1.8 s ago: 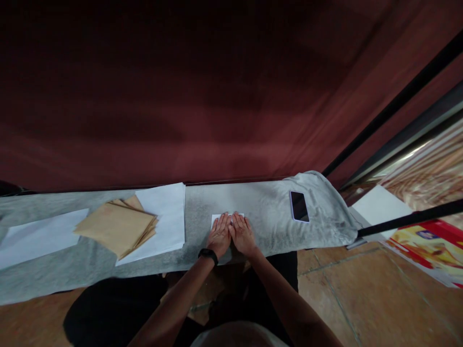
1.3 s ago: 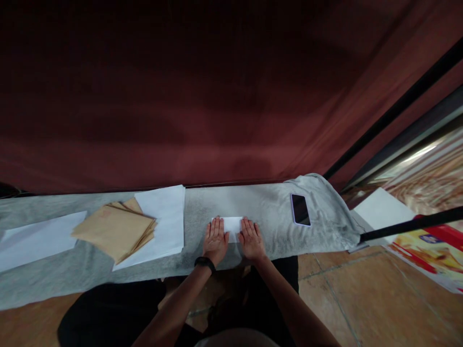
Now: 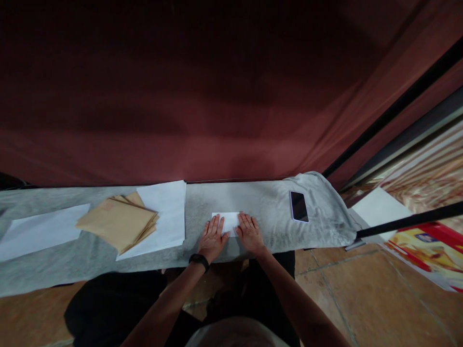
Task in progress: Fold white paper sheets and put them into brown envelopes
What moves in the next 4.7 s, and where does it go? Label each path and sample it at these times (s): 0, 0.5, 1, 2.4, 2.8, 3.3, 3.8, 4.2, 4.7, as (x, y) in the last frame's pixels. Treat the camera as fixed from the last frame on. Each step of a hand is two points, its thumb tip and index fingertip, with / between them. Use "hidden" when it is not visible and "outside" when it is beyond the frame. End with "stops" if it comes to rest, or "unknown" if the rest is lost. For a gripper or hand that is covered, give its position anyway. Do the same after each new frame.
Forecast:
left hand: (227, 233)/(223, 218) (235, 237)/(237, 222) (231, 240)/(229, 222) (226, 237)/(223, 223) (237, 229)/(233, 216) (224, 229)/(220, 216) (224, 228)/(218, 215) (219, 229)/(216, 217) (220, 219)/(219, 213)
right hand: (238, 229)/(238, 216) (240, 229)/(240, 216) (240, 229)/(240, 215) (240, 239)/(241, 225) (240, 239)/(241, 226) (235, 232)/(235, 221) (236, 226)/(239, 213) (237, 233)/(238, 220) (228, 238)/(229, 223)

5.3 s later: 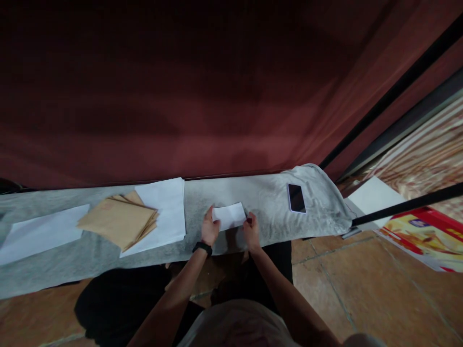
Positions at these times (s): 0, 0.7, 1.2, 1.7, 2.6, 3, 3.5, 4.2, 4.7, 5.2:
left hand: (217, 220)/(214, 206) (226, 229)/(221, 216) (221, 229)/(216, 216) (230, 223)/(224, 210) (221, 227)/(215, 214) (224, 239)/(225, 223) (233, 232)/(233, 219) (226, 222)/(222, 209) (219, 231)/(219, 219) (221, 214)/(219, 216)
right hand: (246, 218)/(245, 212) (236, 227)/(237, 216) (228, 221)/(230, 210) (233, 221)/(234, 209) (242, 220)/(244, 209) (229, 235)/(228, 222) (238, 235)/(238, 222) (232, 219)/(233, 208) (238, 219)/(238, 207) (244, 219)/(241, 220)

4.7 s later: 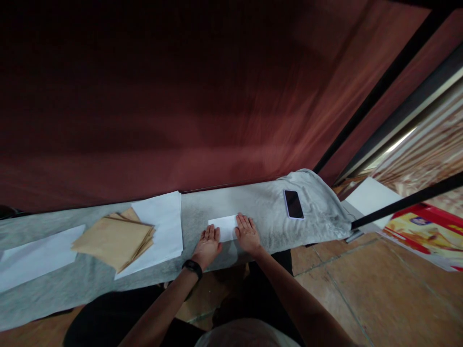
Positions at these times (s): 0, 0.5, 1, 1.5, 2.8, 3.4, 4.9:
brown envelope: (112, 242) (112, 242) (112, 242) (112, 242) (112, 242) (112, 242) (85, 252)
left hand: (218, 243)/(218, 231) (218, 226)/(217, 228) (218, 236)/(215, 223) (227, 240)/(224, 227) (238, 255)/(234, 236) (236, 240)/(232, 225) (96, 260)/(90, 260)
right hand: (237, 229)/(237, 218) (242, 229)/(240, 230) (248, 226)/(245, 224) (233, 240)/(233, 227) (238, 240)/(236, 227) stops

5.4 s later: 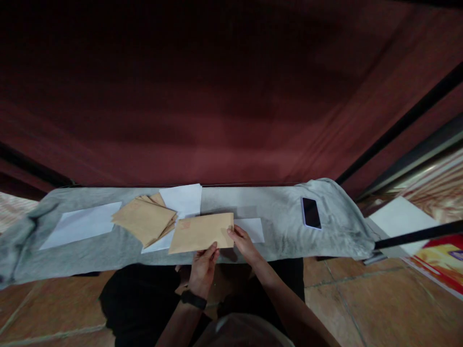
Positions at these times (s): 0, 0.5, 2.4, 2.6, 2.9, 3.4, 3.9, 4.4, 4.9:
folded white paper sheet: (248, 230) (248, 230) (248, 230) (248, 230) (248, 229) (258, 222) (256, 235) (254, 232) hidden
brown envelope: (203, 233) (225, 238) (245, 271) (227, 249) (215, 243) (212, 240) (215, 241) (231, 239) (232, 240)
left hand: (216, 246)/(209, 245) (233, 253)/(229, 255) (241, 286)/(259, 264) (225, 260)/(235, 236) (213, 252)/(218, 228) (213, 253)/(214, 226) (216, 253)/(216, 226) (229, 252)/(232, 224) (231, 250)/(234, 224)
right hand: (229, 230)/(225, 228) (241, 240)/(239, 237) (241, 279)/(239, 262) (260, 243)/(256, 242) (256, 232)/(262, 226) (268, 226)/(266, 227) (269, 235)/(269, 241) (250, 239)/(248, 244) (254, 239)/(258, 233)

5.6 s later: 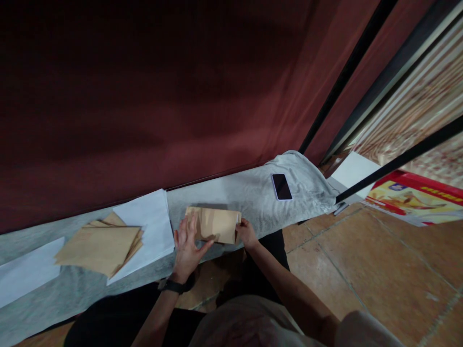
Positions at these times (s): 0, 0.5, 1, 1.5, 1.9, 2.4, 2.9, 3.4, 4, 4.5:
brown envelope: (213, 225) (217, 213) (210, 215) stops
left hand: (210, 239)/(193, 218) (219, 230)/(215, 222) (214, 218)/(212, 205) (222, 213)/(221, 201) (224, 239)/(225, 224) (225, 247)/(227, 233) (216, 242)/(222, 234) (211, 239)/(215, 226) (224, 242)/(221, 226) (224, 216)/(222, 204)
right hand: (230, 222)/(231, 224) (230, 226)/(228, 223) (225, 234)/(218, 227) (226, 233)/(218, 226) (230, 230)/(222, 226) (214, 210)/(208, 199) (226, 235)/(220, 224) (219, 246)/(213, 235) (228, 244)/(221, 231) (225, 245)/(219, 234)

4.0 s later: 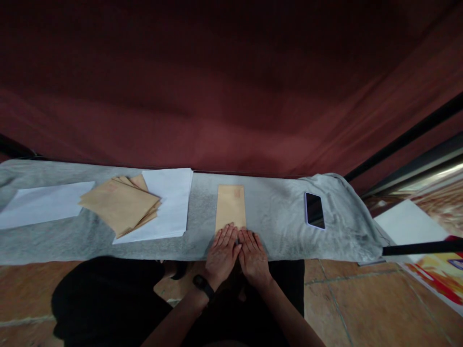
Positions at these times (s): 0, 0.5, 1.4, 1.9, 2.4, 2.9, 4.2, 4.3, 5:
brown envelope: (231, 213) (230, 214) (231, 212) (240, 199) (240, 214) stops
left hand: (236, 247)/(239, 228) (242, 217)/(244, 204) (223, 234)/(219, 218) (241, 227)/(241, 212) (228, 241)/(238, 229) (244, 253)/(250, 238) (243, 255)/(250, 242) stops
right hand: (241, 250)/(238, 233) (237, 251)/(234, 236) (233, 249)/(234, 234) (242, 227)/(236, 231) unknown

